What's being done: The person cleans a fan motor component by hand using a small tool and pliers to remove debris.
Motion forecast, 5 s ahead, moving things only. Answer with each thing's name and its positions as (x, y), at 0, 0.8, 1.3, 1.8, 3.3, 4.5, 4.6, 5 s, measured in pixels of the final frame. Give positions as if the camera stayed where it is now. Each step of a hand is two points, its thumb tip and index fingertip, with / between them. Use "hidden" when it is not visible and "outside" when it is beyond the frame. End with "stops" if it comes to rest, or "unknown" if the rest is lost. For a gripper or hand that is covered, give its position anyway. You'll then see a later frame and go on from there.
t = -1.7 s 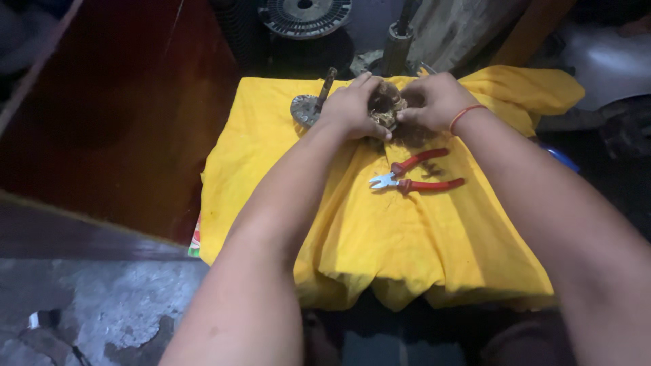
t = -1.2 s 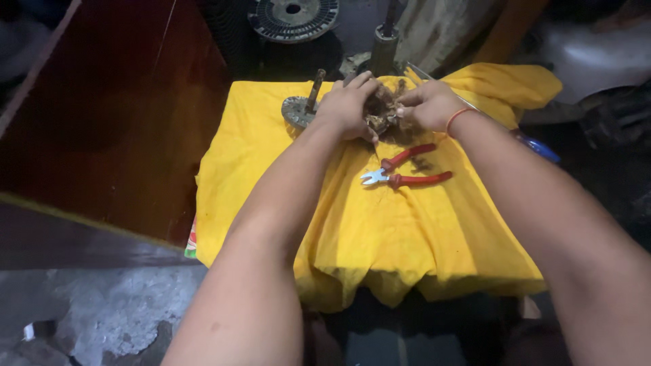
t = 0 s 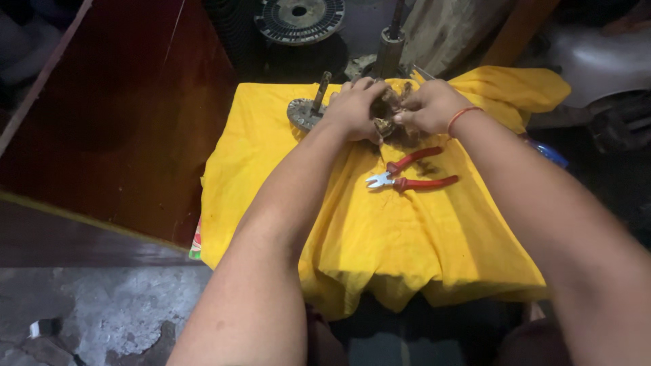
red-handled pliers: (394, 178) (394, 178) (394, 178) (394, 178) (393, 177) (429, 146) (426, 161) (426, 161)
left hand: (376, 144)/(388, 85) (374, 142)/(389, 88) (374, 143)/(387, 85) (377, 142)/(383, 87) (394, 116)/(374, 85) (372, 136)/(372, 91) (373, 138)/(373, 82) (372, 139)/(381, 76)
right hand: (399, 121)/(403, 114) (403, 119)/(403, 115) (403, 119)/(404, 114) (403, 112)/(400, 111) (408, 186)/(405, 170) (453, 146)/(443, 140) (461, 131)/(458, 126) (462, 116)/(457, 106)

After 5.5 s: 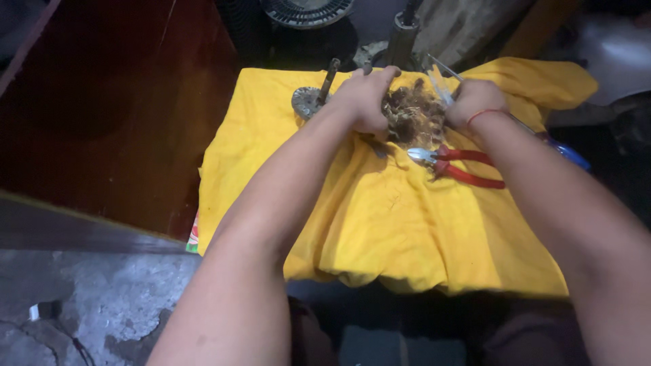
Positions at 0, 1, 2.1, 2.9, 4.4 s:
red-handled pliers: (439, 159) (439, 159) (439, 159) (439, 159) (411, 139)
thin flat metal blade: (442, 93) (466, 104) stops
right hand: (450, 106)/(456, 99) (393, 107)/(397, 92) (405, 114)/(416, 94) (403, 116)/(401, 92) (417, 126)/(421, 102)

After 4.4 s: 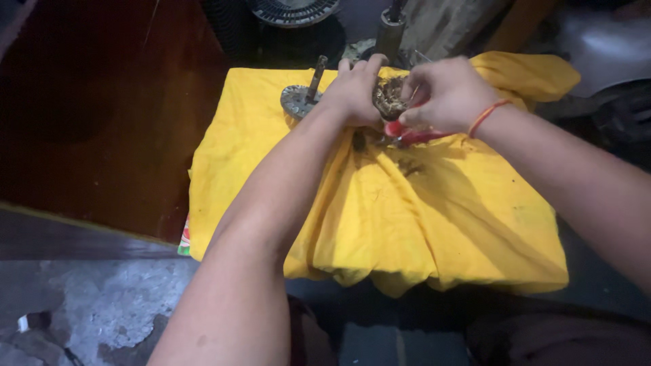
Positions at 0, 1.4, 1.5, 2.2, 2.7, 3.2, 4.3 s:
red-handled pliers: (399, 133) (432, 85) (417, 78) (397, 86) (396, 60) (388, 84) (404, 79)
left hand: (382, 126)/(383, 57) (377, 126)/(386, 56) (375, 126)/(386, 58) (376, 125)/(384, 55) (373, 125)/(384, 54) (376, 125)/(383, 73) (381, 128)/(381, 79)
right hand: (405, 120)/(408, 97) (450, 40)/(438, 9) (436, 45)/(426, 10) (385, 73)/(379, 7) (384, 69)/(396, 48) (381, 50)/(389, 21) outside/(420, 14)

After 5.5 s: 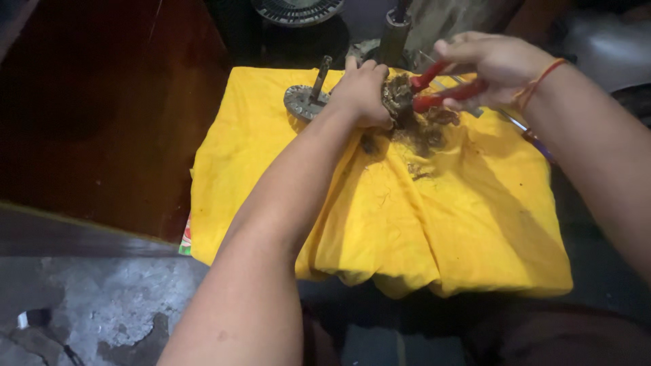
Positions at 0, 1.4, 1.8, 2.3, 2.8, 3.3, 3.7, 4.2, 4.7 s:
motor stator with burnt windings: (396, 100) (378, 84) stops
red-handled pliers: (417, 94) (418, 99) (406, 104) (416, 101) (423, 98) (429, 105) (426, 99) (419, 105) (422, 103)
left hand: (387, 124)/(382, 74) (403, 112)/(357, 73) (403, 110)/(355, 74) (400, 111)/(357, 72) (395, 118)/(358, 74) (392, 123)/(362, 71) (398, 116)/(359, 71) stops
right hand: (440, 47)/(439, 57) (426, 136)/(419, 110) (417, 134)/(415, 125) (413, 134)/(436, 114) (443, 123)/(447, 101) (436, 134)/(436, 118) (452, 122)/(444, 110) (433, 129)/(435, 113) (411, 128)/(436, 111)

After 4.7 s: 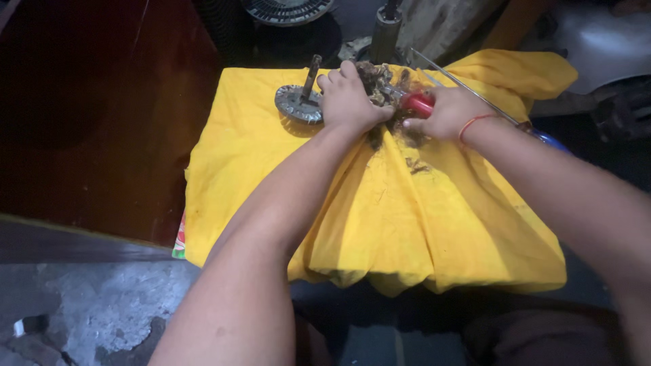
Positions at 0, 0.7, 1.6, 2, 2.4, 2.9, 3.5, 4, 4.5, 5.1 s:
motor stator with burnt windings: (373, 85) (374, 88) (375, 90) (376, 92) (377, 93) (369, 104) (368, 103) (366, 104) (373, 101) (362, 100)
red-handled pliers: (412, 101) (420, 91) (433, 101) (471, 93) (472, 101) (462, 148) stops
thin flat metal blade: (433, 81) (433, 81) (433, 81) (433, 81) (433, 81) (433, 81) (453, 86) (468, 91) (443, 34) (377, 66)
left hand: (390, 114)/(347, 73) (391, 116)/(352, 70) (387, 125)/(356, 67) (383, 123)/(357, 72) (375, 125)/(359, 77) (379, 126)/(356, 68) (348, 98)/(355, 81) (367, 99)/(355, 67) (373, 119)/(355, 70) (363, 137)/(342, 72)
right hand: (405, 126)/(429, 109) (443, 118)/(441, 96) (435, 127)/(423, 109) (472, 122)/(457, 110) (479, 144)/(460, 120) (453, 121)/(463, 123) (456, 109)/(461, 100) (467, 116)/(474, 121) (439, 64)/(434, 62) (384, 106)/(378, 70)

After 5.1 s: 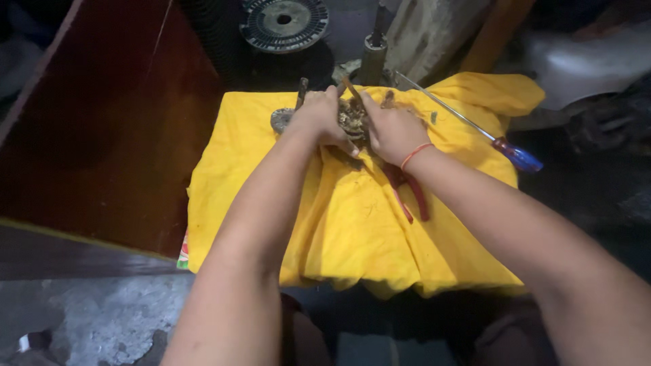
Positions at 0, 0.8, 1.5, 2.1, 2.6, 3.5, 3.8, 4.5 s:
thin flat metal blade: (356, 96) (353, 105) (352, 108) hidden hidden (377, 103) (458, 116) (466, 126)
left hand: (352, 154)/(332, 95) (360, 139)/(335, 100) (358, 145)/(339, 84) (360, 144)/(338, 85) (358, 141)/(339, 83) (366, 137)/(342, 85) (362, 140)/(340, 86) (355, 139)/(344, 83)
right hand: (371, 127)/(364, 93) (375, 143)/(363, 104) (376, 135)/(362, 105) (395, 165)/(379, 123) (386, 148)/(373, 111) (397, 118)/(383, 103) (468, 129)/(482, 136) (400, 198)/(410, 155)

